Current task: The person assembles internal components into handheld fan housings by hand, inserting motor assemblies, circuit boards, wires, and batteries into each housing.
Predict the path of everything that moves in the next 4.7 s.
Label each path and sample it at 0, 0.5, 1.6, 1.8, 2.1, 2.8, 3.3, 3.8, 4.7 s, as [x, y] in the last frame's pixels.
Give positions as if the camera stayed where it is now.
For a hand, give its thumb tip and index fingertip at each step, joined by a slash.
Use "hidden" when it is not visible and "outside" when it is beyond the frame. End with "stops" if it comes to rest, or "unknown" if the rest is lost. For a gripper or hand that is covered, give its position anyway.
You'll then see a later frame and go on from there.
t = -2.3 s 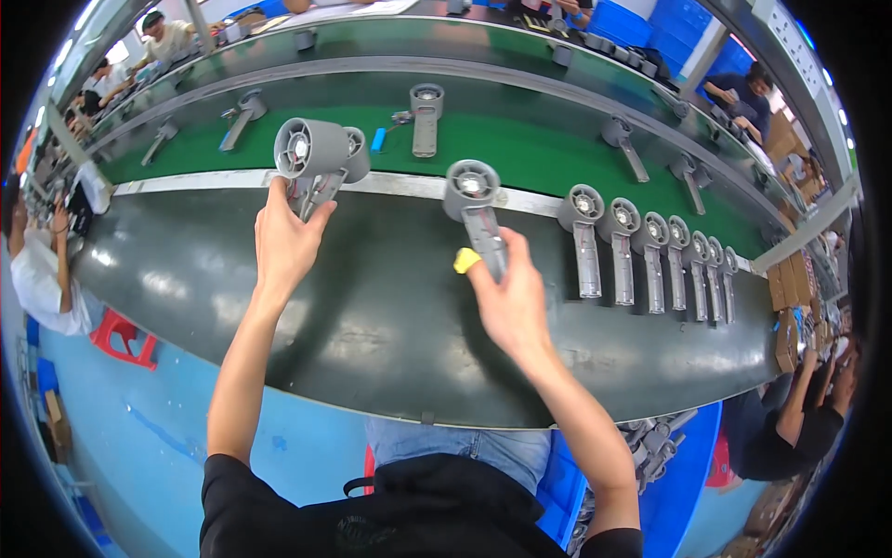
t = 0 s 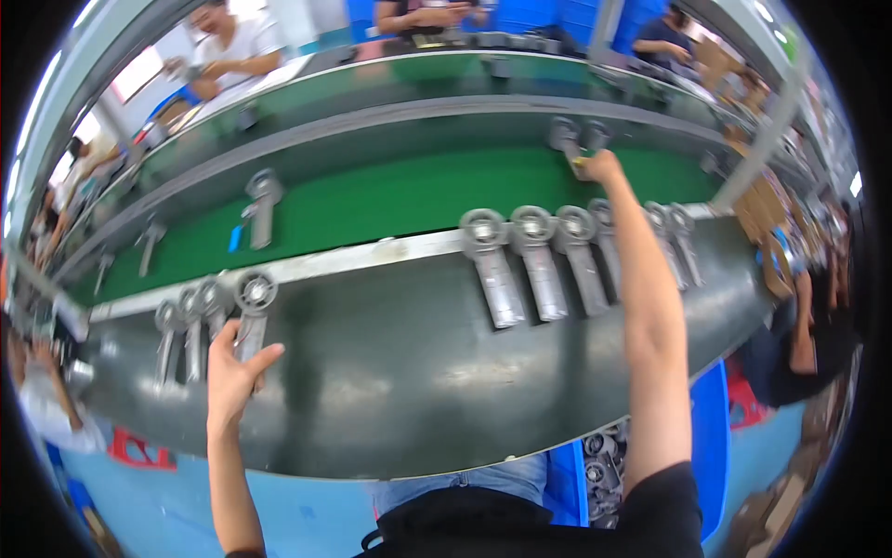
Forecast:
grey fan housing: [254, 310] [141, 328] [162, 329] stops
grey fan housing: [569, 145] [316, 241] [247, 304] stops
small open cardboard box: [778, 262] [778, 262] [778, 262] [778, 262] [786, 270] [761, 305] [730, 331] [679, 358] [752, 275]
pile of blue batteries with circuit boards: hidden hidden [798, 284] [798, 284] [788, 269] [761, 298] [727, 332] [611, 362] [589, 371]
left hand: [271, 337]/[259, 320] [155, 344]/[140, 338] [476, 340]/[453, 345] [559, 356]/[526, 361] [551, 363]/[526, 374] [553, 358]/[528, 371] [570, 357]/[541, 365] [587, 366]/[580, 332] [515, 224]/[487, 194]
right hand: [578, 154]/[591, 163] [356, 254]/[354, 261] [645, 355]/[649, 347] [703, 326]/[706, 321] [770, 284]/[779, 281] [748, 333]/[753, 322] [749, 364]/[745, 356] [666, 400]/[715, 394] [640, 335]/[638, 317]

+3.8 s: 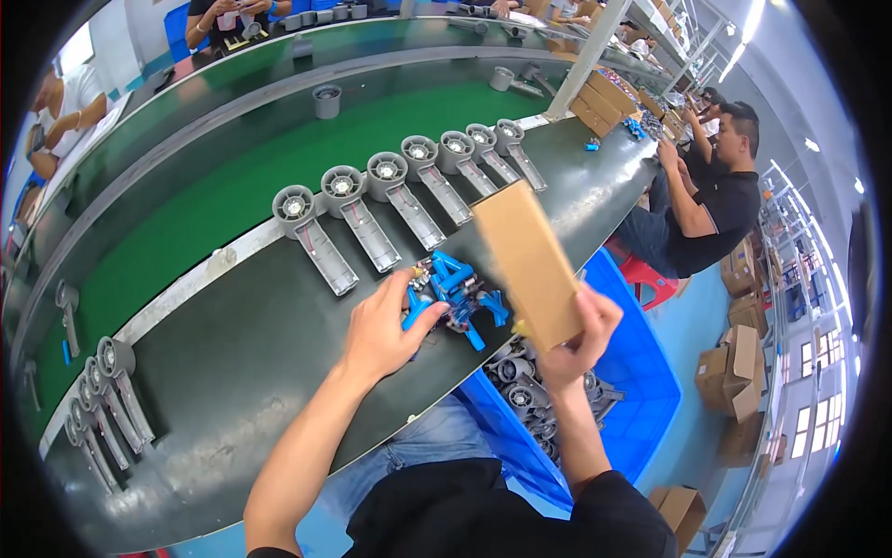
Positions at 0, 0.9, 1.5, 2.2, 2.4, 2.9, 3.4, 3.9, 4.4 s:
small open cardboard box: [528, 265] [597, 164] stops
pile of blue batteries with circuit boards: [453, 294] [440, 309] stops
grey fan housing: [311, 234] [309, 233] [287, 321] [285, 323] [275, 330] stops
blue battery wired to circuit board: hidden hidden hidden [470, 263] [444, 268] [216, 322] [188, 335] [179, 339] [204, 333]
round grey fan cover: [326, 102] [326, 102] [326, 102] [326, 102] [326, 102] [275, 120] [487, 106] hidden hidden
left hand: [437, 306]/[416, 277] [311, 198]/[277, 179] [288, 304]/[256, 262] [282, 304]/[250, 264] [288, 312]/[248, 260] [199, 312]/[200, 295] [171, 319]/[177, 307] [164, 319]/[172, 320] [180, 318]/[186, 299]
right hand: [537, 308]/[586, 286] [479, 257]/[471, 240] [419, 320]/[401, 299] [492, 265]/[474, 230] [450, 264]/[437, 220] [257, 137]/[268, 93] [465, 119]/[489, 91] [641, 175]/[665, 174] [567, 202]/[572, 181]

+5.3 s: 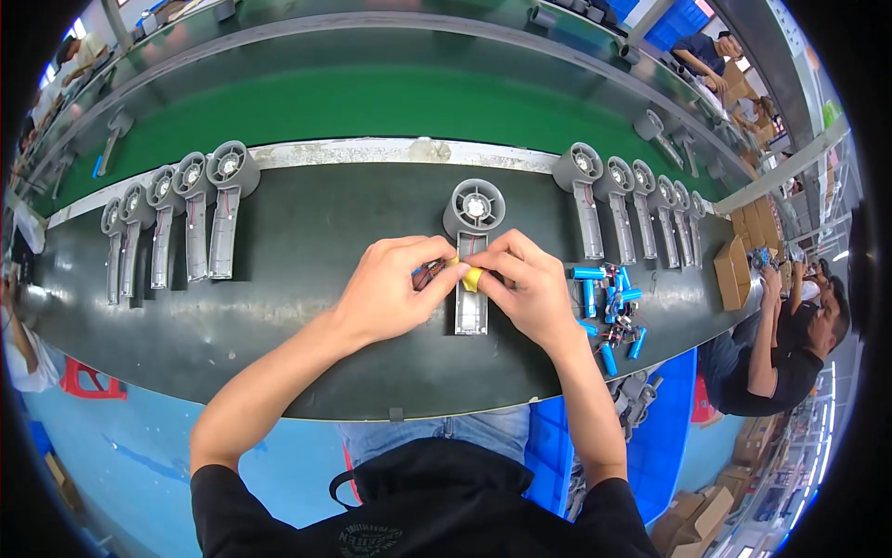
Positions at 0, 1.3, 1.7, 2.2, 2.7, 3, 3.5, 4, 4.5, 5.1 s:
blue battery wired to circuit board: [429, 272] hidden [433, 262] [443, 251] [435, 269] [452, 275] [453, 271] [449, 280] [449, 280] [443, 285]
left hand: [458, 273]/[450, 266] [451, 267]/[455, 254] [447, 259]/[452, 242] [442, 258]/[447, 240] [451, 273]/[454, 249] [445, 272]/[460, 244] [443, 271]/[457, 246] [447, 276]/[458, 255] [449, 276]/[458, 256] [441, 280]/[458, 262]

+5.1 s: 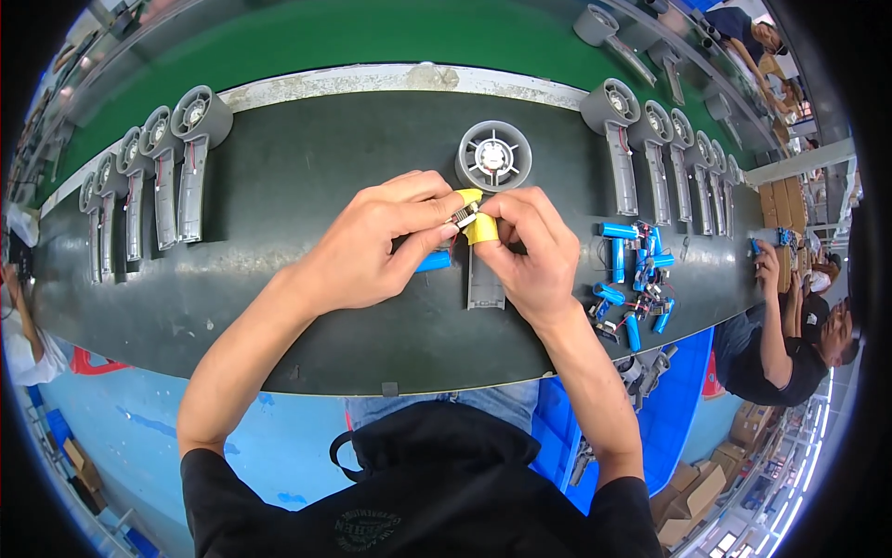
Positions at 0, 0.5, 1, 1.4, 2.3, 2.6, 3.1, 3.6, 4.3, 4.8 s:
grey fan housing: [491, 199] [491, 199] outside outside stops
blue battery wired to circuit board: [446, 240] [441, 234] outside outside stops
grey fan housing: [609, 39] [609, 39] [609, 39] [592, 22] [475, 220] stops
blue battery wired to circuit board: hidden hidden hidden hidden [650, 256] [691, 260] [563, 268] [491, 243] [408, 217] [410, 221]
left hand: [445, 231]/[466, 209] [450, 213]/[467, 193] [393, 3]/outside outside [472, 208]/[479, 132] [477, 208]/[484, 133] [531, 273]/[578, 239] [482, 260]/[500, 245] [442, 221]/[442, 218] [447, 219]/[449, 225]
right hand: [481, 225]/[488, 208] [506, 238]/[525, 197] [442, 28]/[456, 9] [631, 57]/[629, 54] [643, 284]/[653, 253] [696, 286]/[706, 249] [573, 275]/[586, 191] [532, 265]/[520, 241] [478, 229]/[472, 208] [473, 236]/[470, 218]

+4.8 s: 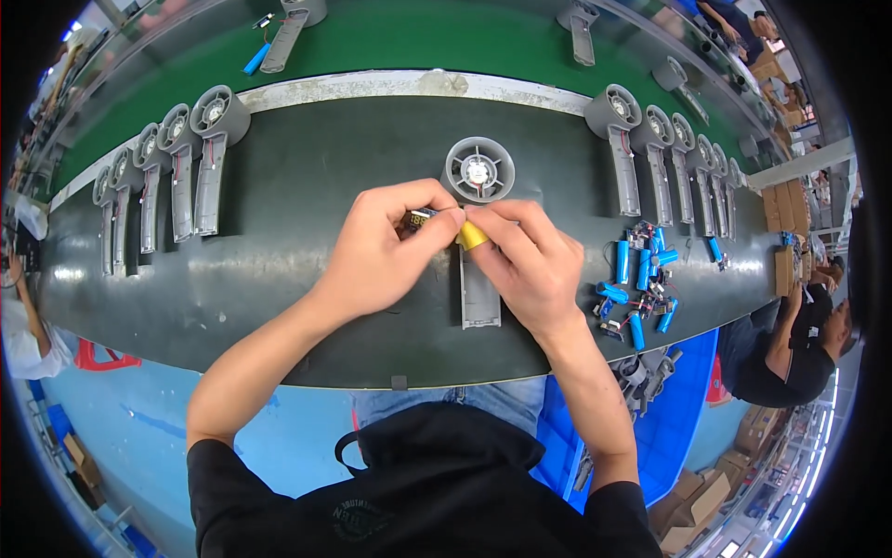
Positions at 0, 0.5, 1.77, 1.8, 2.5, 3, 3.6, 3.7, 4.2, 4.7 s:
grey fan housing: [479, 213] [479, 213] [479, 213] [479, 213] [479, 213] [479, 213] [467, 209] [445, 150] [365, 1] outside
blue battery wired to circuit board: [420, 219] [436, 270] [443, 263] [442, 263] [439, 263] [437, 277] [427, 231] [410, 175] [349, 85] [303, 21]
grey fan housing: [580, 28] [580, 28] [580, 28] [580, 28] [580, 28] [580, 28] [580, 28] [580, 28] [580, 28] outside
left hand: [455, 218]/[457, 223] [440, 243]/[453, 205] [438, 246]/[450, 214] [438, 246]/[450, 214] [442, 246]/[457, 213] [439, 249]/[458, 222] [438, 200]/[454, 183] [407, 134]/[423, 127] outside outside
right hand: [480, 235]/[477, 217] [483, 234]/[481, 213] [474, 243]/[481, 221] [473, 242]/[481, 221] [472, 241]/[483, 222] [477, 237]/[481, 224] [473, 258]/[499, 200] [451, 193]/[472, 137] [387, 25]/[403, 8] [697, 201]/[684, 179]

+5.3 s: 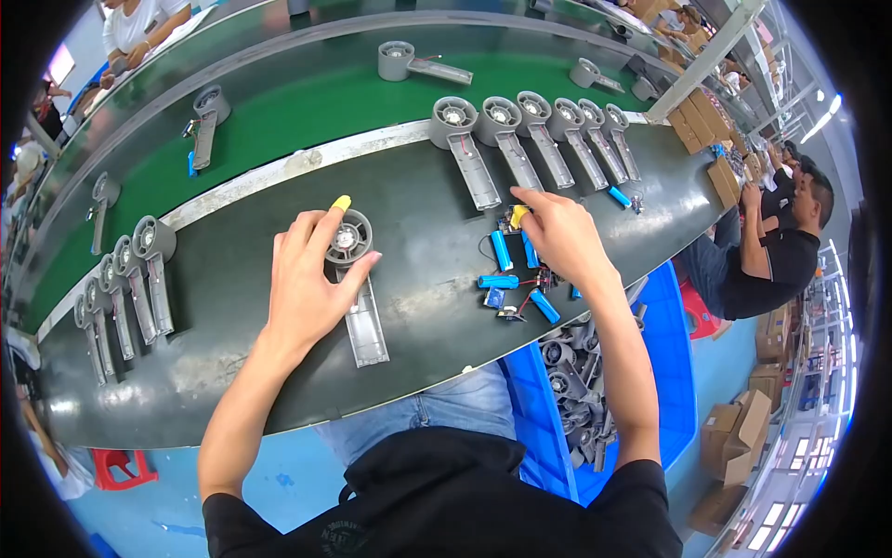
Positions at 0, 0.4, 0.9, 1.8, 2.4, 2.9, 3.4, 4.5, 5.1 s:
blue battery wired to circuit board: [519, 223] [555, 194] [549, 211] [271, 307] [296, 280] [331, 276] [336, 278] [344, 282] [340, 295]
left hand: [369, 261]/[342, 209] [369, 261]/[343, 208] [374, 252]/[354, 201] [350, 317]/[345, 306] [329, 295]/[325, 264] [334, 295]/[328, 268] [331, 296]/[327, 267] [337, 297]/[339, 272] [331, 301]/[340, 277]
right hand: [528, 217]/[519, 196] [584, 215]/[578, 195] [573, 219]/[566, 201] [398, 292]/[377, 275] [361, 287]/[350, 269] [358, 283]/[350, 266] [359, 283]/[352, 264] [367, 285]/[363, 270] [365, 289]/[357, 272]

